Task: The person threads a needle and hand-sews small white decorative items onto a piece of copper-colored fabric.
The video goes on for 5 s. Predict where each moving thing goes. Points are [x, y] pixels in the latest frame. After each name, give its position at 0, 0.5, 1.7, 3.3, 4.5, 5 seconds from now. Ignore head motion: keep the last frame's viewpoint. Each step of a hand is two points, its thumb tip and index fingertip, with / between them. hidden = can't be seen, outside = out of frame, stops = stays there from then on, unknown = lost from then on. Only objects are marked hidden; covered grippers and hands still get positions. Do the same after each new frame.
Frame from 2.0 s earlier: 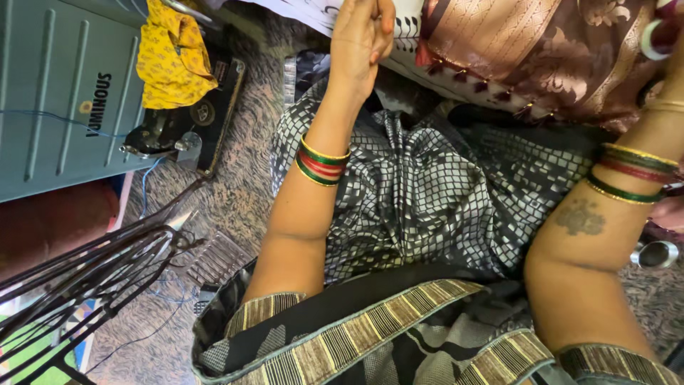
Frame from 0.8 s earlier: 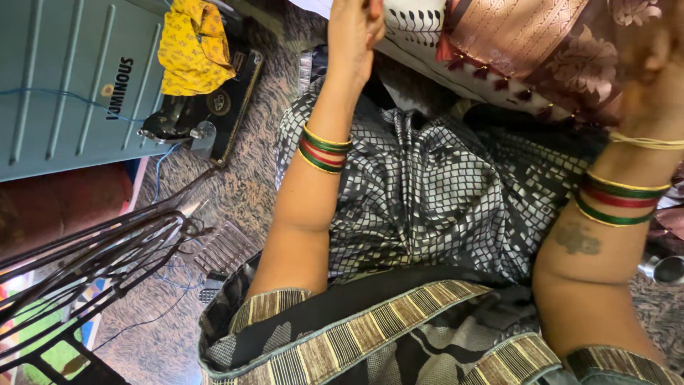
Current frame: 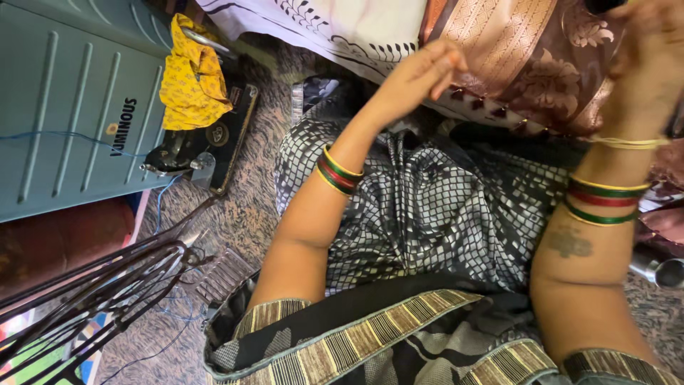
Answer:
left hand: [455, 60]/[462, 72] [401, 38]/[413, 47] [431, 58]/[429, 63] [442, 47]/[439, 53] unknown
right hand: [616, 7]/[609, 18] [650, 11]/[659, 12] unknown

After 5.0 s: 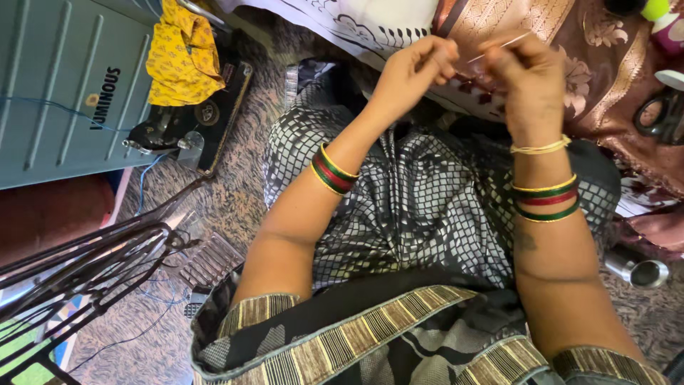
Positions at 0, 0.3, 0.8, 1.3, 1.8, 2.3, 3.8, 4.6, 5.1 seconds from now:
long sewing needle: [499, 47] [542, 25] [508, 40] [491, 45] [483, 49] [472, 55] [480, 53] [475, 58] [460, 59]
thin sewing thread: [457, 60] [428, 38] [442, 62] stops
left hand: [443, 57]/[450, 58] [421, 39]/[419, 35] [437, 62]/[421, 38] [442, 71]/[452, 36] [442, 66]/[450, 42] [443, 67]/[451, 42] [445, 65]/[427, 43] [447, 70]/[440, 45] [444, 64]/[446, 53]
right hand: [494, 48]/[491, 49] [544, 20]/[542, 22] [508, 36]/[513, 30] [485, 44]/[491, 43] [476, 48]/[482, 49] [472, 51]/[474, 51] [477, 51]/[484, 49] [474, 55]/[479, 55] [473, 60]/[473, 62]

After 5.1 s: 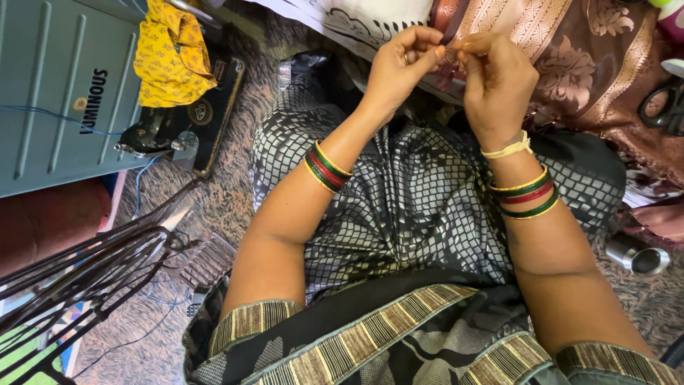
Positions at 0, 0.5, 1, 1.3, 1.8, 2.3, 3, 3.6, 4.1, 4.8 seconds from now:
long sewing needle: [457, 49] [449, 58] [450, 58] [452, 54] [445, 51] [452, 52] [449, 49] [431, 70] [476, 35] [456, 34]
thin sewing thread: [444, 49] [439, 46] [441, 48] [440, 47] [436, 45] [446, 49] [425, 55] [419, 75] [435, 16] [439, 28]
left hand: [441, 52]/[442, 40] [437, 46]/[435, 38] [434, 50]/[439, 42] [433, 48]/[436, 40] [432, 46]/[436, 36] [438, 51]/[443, 41] [418, 57]/[419, 54] [411, 80]/[409, 74] [431, 18]/[418, 14] [437, 27]/[436, 19]
right hand: [471, 50]/[471, 52] [460, 63]/[465, 70] [453, 63]/[454, 62] [465, 57]/[458, 61] [452, 59]/[451, 60] [454, 60]/[447, 65] [460, 52]/[465, 38] [434, 78]/[432, 63] [479, 28]/[477, 28] [461, 27]/[458, 29]

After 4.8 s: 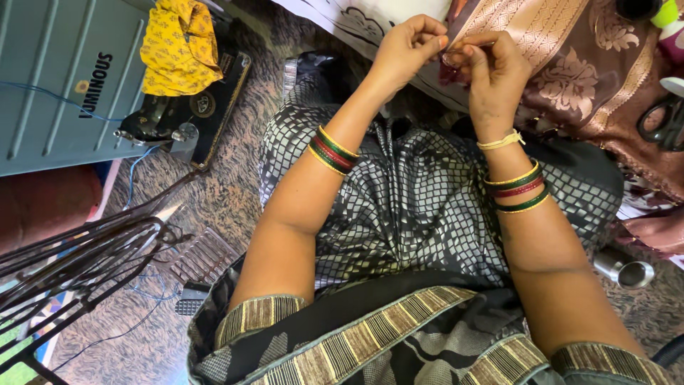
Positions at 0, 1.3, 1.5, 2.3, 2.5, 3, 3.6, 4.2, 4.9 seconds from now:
long sewing needle: [466, 48] [480, 48] [476, 49] [467, 51] [464, 52] [463, 56] [463, 61] hidden hidden
thin sewing thread: [447, 42] [444, 50] [444, 50] [448, 43] [451, 44] [455, 45] [465, 37] stops
left hand: [446, 40]/[445, 33] [443, 47]/[441, 56] [442, 48]/[440, 56] [446, 43]/[442, 56] [452, 42]/[445, 56] [455, 42]/[443, 56] [464, 34]/[453, 53] [466, 32]/[450, 54] [467, 30]/[447, 55]
right hand: [472, 42]/[469, 43] [481, 42]/[480, 45] [477, 43]/[476, 46] [467, 46]/[467, 48] [463, 49]/[462, 51] [457, 62]/[455, 62] [461, 61]/[467, 59] [461, 63]/[458, 61] [459, 58]/[458, 59]

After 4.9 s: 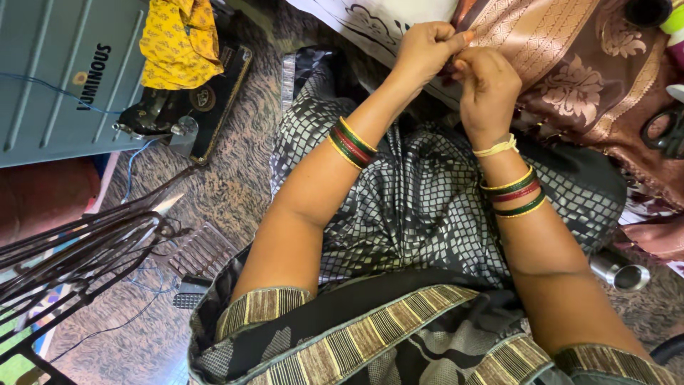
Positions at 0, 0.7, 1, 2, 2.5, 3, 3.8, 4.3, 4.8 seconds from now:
long sewing needle: hidden [460, 55] [457, 56] [523, 38] [474, 48] [468, 50] [472, 52] [471, 55] [466, 50]
thin sewing thread: [469, 37] [443, 62] [440, 61] [459, 66] [450, 62] [450, 63] [456, 55] [457, 62] [450, 57]
left hand: [470, 33]/[450, 57] [435, 68]/[440, 55] [434, 66]/[431, 58] [457, 64]/[430, 45] [449, 63]/[427, 38] [453, 62]/[430, 40] [451, 59]/[430, 31] [453, 65]/[431, 40] [450, 61]/[426, 39]
right hand: [463, 60]/[462, 60] [473, 43]/[466, 47] [473, 42]/[470, 40] [511, 35]/[519, 33] [475, 42]/[483, 41] [469, 48]/[472, 48] [462, 53]/[470, 52] [469, 53]/[472, 53] [465, 52]/[466, 51]

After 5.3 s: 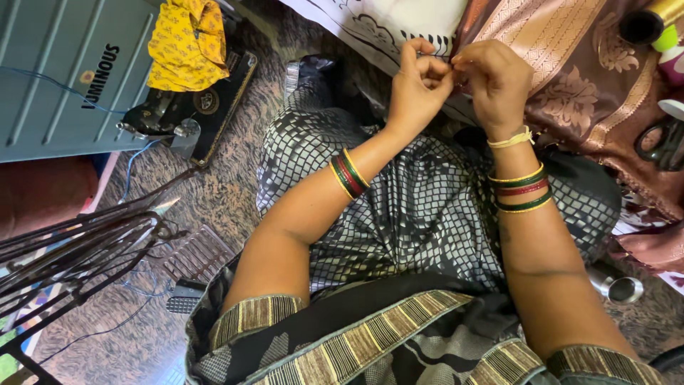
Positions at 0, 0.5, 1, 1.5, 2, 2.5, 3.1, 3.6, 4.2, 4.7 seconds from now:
long sewing needle: [470, 59] [473, 59] [476, 59] [472, 59] [460, 64] [495, 49] [523, 38] [517, 35] [496, 42] [522, 43]
thin sewing thread: [451, 68] [445, 25] [466, 40] [459, 34] [461, 38] [454, 37] [449, 37] [435, 11] [463, 44] hidden
left hand: [451, 72]/[430, 49] [442, 31]/[445, 40] [466, 39]/[459, 52] [461, 34]/[451, 51] [463, 36]/[455, 53] [455, 35]/[449, 50] [447, 37]/[445, 50] [435, 15]/[433, 16] [462, 48]/[457, 45] [483, 52]/[476, 33]
right hand: [470, 60]/[465, 59] [475, 47]/[482, 44] [469, 58]/[473, 57] [471, 56]/[472, 55] [467, 56]/[470, 55] [496, 47]/[503, 51] [532, 31]/[539, 35] [531, 32]/[539, 34] [509, 41]/[518, 40] [535, 33]/[556, 21]

